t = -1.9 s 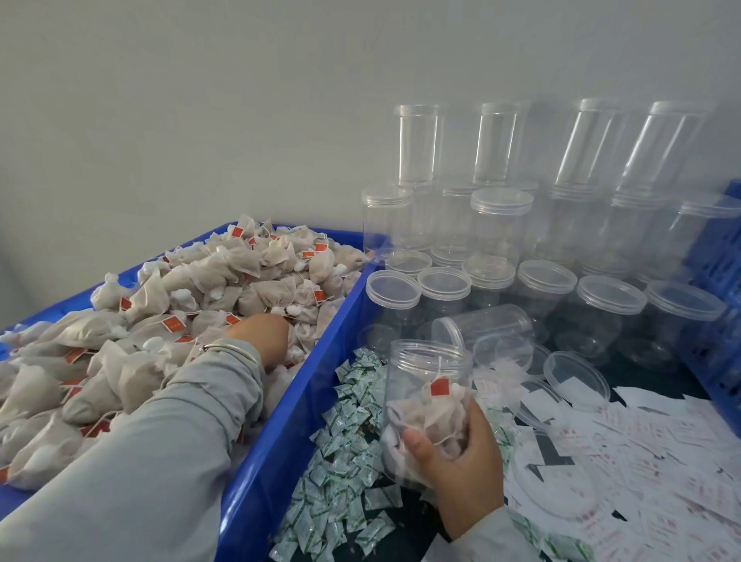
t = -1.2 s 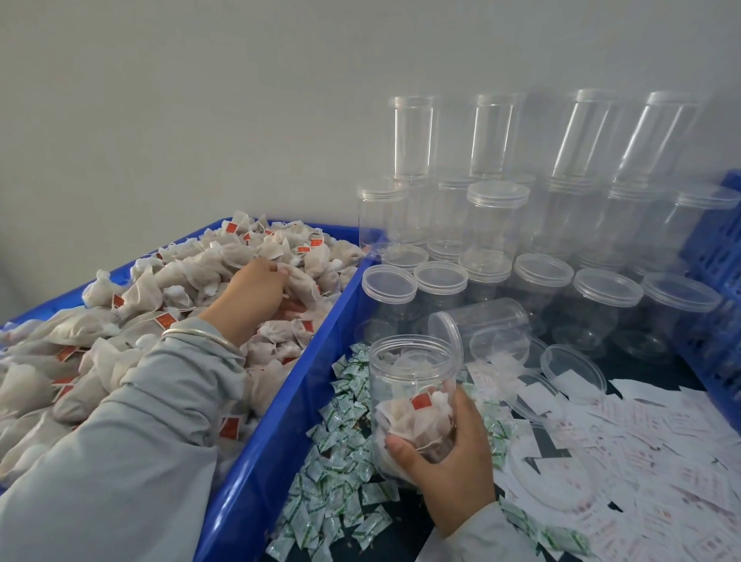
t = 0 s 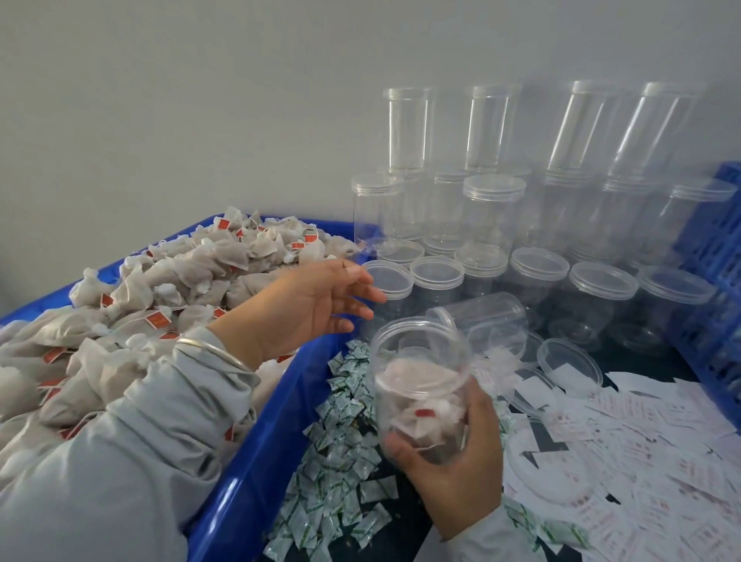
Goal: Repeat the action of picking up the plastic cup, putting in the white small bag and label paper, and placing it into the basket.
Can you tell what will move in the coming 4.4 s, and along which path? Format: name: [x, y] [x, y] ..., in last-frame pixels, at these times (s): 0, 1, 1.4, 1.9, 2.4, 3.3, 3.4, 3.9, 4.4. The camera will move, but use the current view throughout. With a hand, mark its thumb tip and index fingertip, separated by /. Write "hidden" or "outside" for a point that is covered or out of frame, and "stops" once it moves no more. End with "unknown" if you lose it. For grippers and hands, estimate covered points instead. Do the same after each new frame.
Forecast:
clear plastic jar: [421, 390] [399, 335] [400, 344] [425, 366] [424, 358] [425, 367] stops
small green and white sachet: hidden hidden [453, 443] [474, 302] [411, 333] [414, 344] stops
left hand: [374, 283]/[374, 283] [425, 335]/[391, 281] [429, 345]/[400, 294] [448, 394]/[428, 311] [455, 384]/[430, 300] [453, 394]/[430, 310] [454, 395]/[431, 312] [449, 396]/[426, 309] [450, 394]/[425, 308]
right hand: [379, 442]/[436, 370] [368, 497]/[353, 474] [429, 421]/[417, 414] [491, 300]/[501, 289] [579, 383]/[574, 368] [587, 446]/[601, 430] [597, 446]/[599, 438] [606, 450]/[605, 426] [599, 448]/[621, 426]

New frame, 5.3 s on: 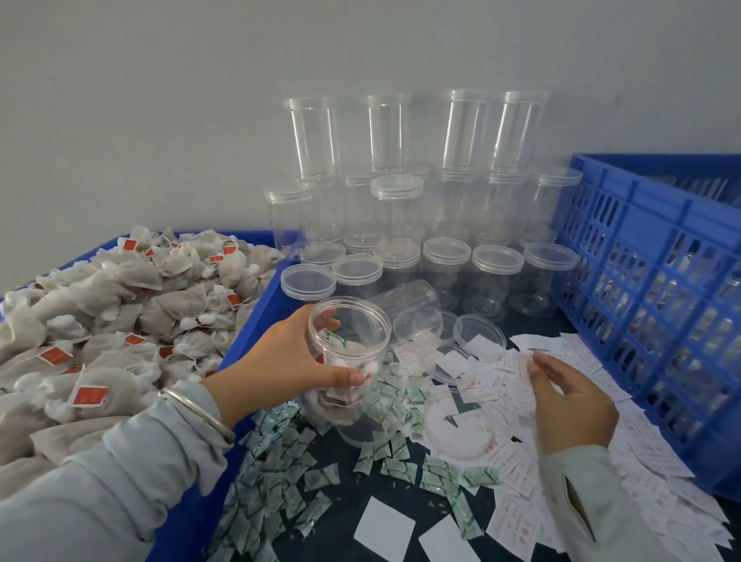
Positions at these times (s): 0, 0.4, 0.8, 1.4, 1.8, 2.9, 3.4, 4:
clear plastic jar: [345, 358] [346, 363] [354, 351] [676, 191] outside [668, 226] hidden hidden
white paper label: [527, 369] [359, 318] [364, 334] [681, 170] outside hidden hidden hidden
left hand: [367, 378]/[347, 305] [373, 386]/[359, 313] [378, 377]/[365, 307] outside/[659, 119] outside [657, 196]/[637, 189] [663, 180]/[660, 186] [375, 242]/[388, 234]
right hand: [531, 364]/[533, 352] [366, 307]/[367, 284] [393, 327]/[378, 314] [733, 205]/[720, 183] outside [684, 199]/[670, 209] [682, 155]/[653, 167] [443, 236]/[433, 233]

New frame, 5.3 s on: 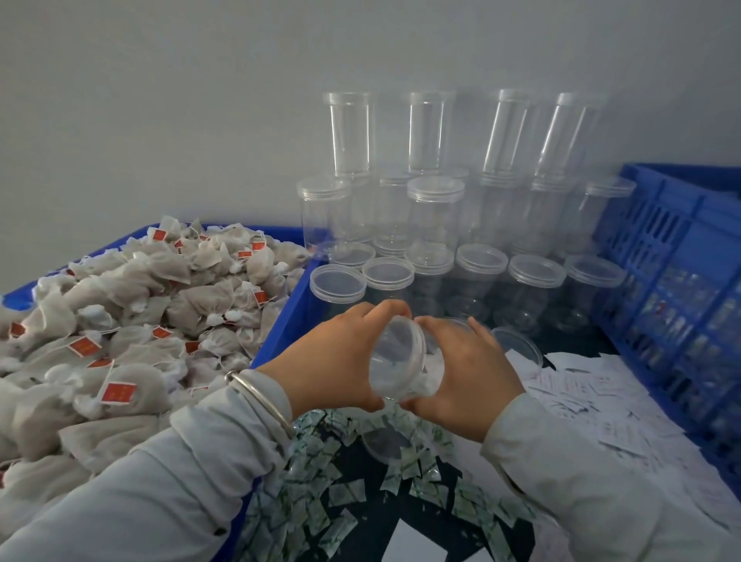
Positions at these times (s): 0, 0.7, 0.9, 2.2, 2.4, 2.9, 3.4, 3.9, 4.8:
clear plastic jar: [426, 362] [484, 319] [491, 336] [330, 426] [331, 426] [331, 428] [333, 426] [328, 431] [328, 430]
clear plastic lid: [396, 357] [357, 326] [391, 348] hidden hidden hidden hidden hidden hidden
white tea bag with red tag: hidden hidden hidden hidden hidden [225, 343] [283, 311] [333, 466] [332, 465]
left hand: [387, 404]/[412, 312] [353, 288]/[364, 361] [343, 307]/[352, 331] [219, 402]/[242, 380] [219, 411]/[237, 383] [234, 324]/[226, 332] [276, 283]/[278, 289] [245, 311]/[246, 310] [249, 280]/[249, 291]
right hand: [392, 395]/[407, 311] [475, 353]/[507, 293] [469, 375]/[520, 314] [297, 501]/[344, 392] [300, 503]/[338, 408] [299, 502]/[334, 413] [300, 499]/[334, 417] [296, 508]/[333, 408] [295, 506]/[330, 410]

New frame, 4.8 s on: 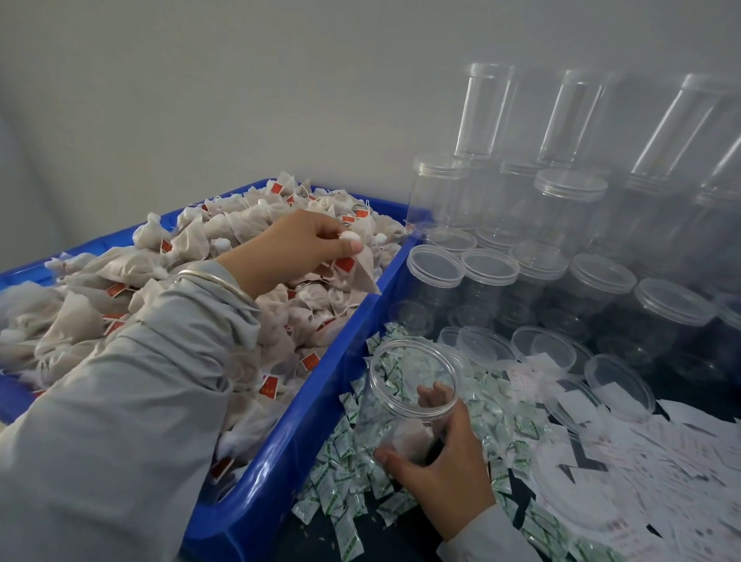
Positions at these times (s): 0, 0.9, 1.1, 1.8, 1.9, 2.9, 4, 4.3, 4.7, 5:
white tea bag with red tag: [355, 264] [406, 404] [405, 404] [407, 405] [407, 404] [407, 403] hidden hidden hidden hidden
white tea bag with red tag: hidden hidden hidden hidden [346, 296] [427, 315] [402, 416] stops
white tea bag with red tag: hidden hidden hidden hidden hidden hidden hidden [354, 290] [374, 244] [395, 260]
left hand: [361, 243]/[359, 253] [395, 266]/[414, 260] [345, 276]/[353, 275] [338, 315]/[338, 316] [343, 288]/[337, 293] [407, 289]/[422, 287] [308, 318]/[305, 312] [347, 273]/[346, 277] [361, 233]/[372, 229] [386, 243]/[399, 245]

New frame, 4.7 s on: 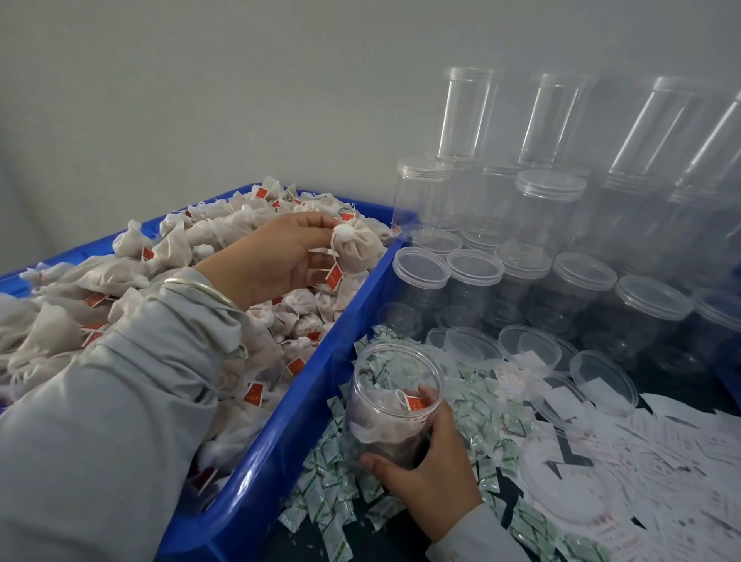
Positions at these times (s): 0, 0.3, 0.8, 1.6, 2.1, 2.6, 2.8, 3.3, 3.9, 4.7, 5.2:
clear plastic jar: [391, 407] [392, 407] [393, 407] [393, 407] [393, 406] [421, 417] [422, 416] [423, 419] [478, 395] [467, 371] [469, 375]
white tea bag with red tag: [388, 417] [388, 417] [380, 425] [380, 425] [380, 426] [408, 437] [410, 437] hidden hidden hidden hidden
white tea bag with red tag: [358, 247] [378, 263] [408, 392] [408, 393] [409, 392] [436, 401] [438, 400] [445, 404] hidden hidden hidden
white tea bag with red tag: hidden hidden hidden hidden [315, 295] [398, 281] [424, 291] [416, 382] [483, 387] [473, 351] [477, 353]
small green and white sachet: hidden hidden hidden hidden hidden hidden hidden hidden hidden [420, 481] [467, 460]
left hand: [344, 237]/[355, 232] [369, 246]/[382, 248] [378, 227]/[380, 257] [284, 318]/[301, 309] [308, 296]/[306, 301] [376, 242]/[385, 258] [394, 253]/[409, 264] [408, 282]/[439, 271] [474, 430]/[494, 326] [503, 378]/[491, 319] [506, 392]/[491, 323]
right hand: [356, 474]/[400, 392] [356, 471]/[400, 389] [356, 467]/[398, 388] [356, 468]/[403, 384] [357, 468]/[402, 385] [387, 483]/[426, 394] [388, 483]/[427, 393] [386, 485]/[428, 395] [433, 451]/[474, 389] [415, 535]/[412, 512] [479, 489]/[471, 478]

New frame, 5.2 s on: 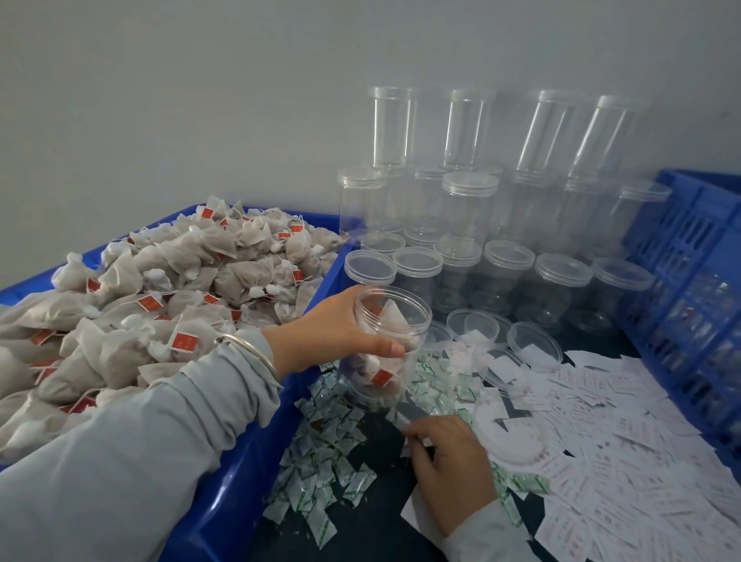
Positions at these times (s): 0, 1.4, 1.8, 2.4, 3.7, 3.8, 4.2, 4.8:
clear plastic jar: [386, 346] [440, 339] [453, 360] [456, 364] [733, 285] outside outside outside
white tea bag with red tag: [390, 328] [445, 318] [462, 335] [468, 342] outside outside outside hidden
white paper label: [419, 513] [419, 513] [445, 478] [501, 401] hidden hidden hidden hidden
left hand: [411, 353]/[401, 303] [472, 350]/[444, 293] [484, 369]/[455, 308] [488, 387]/[462, 316] outside/[737, 216] outside outside outside
right hand: [414, 445]/[404, 436] [435, 501]/[429, 484] unknown

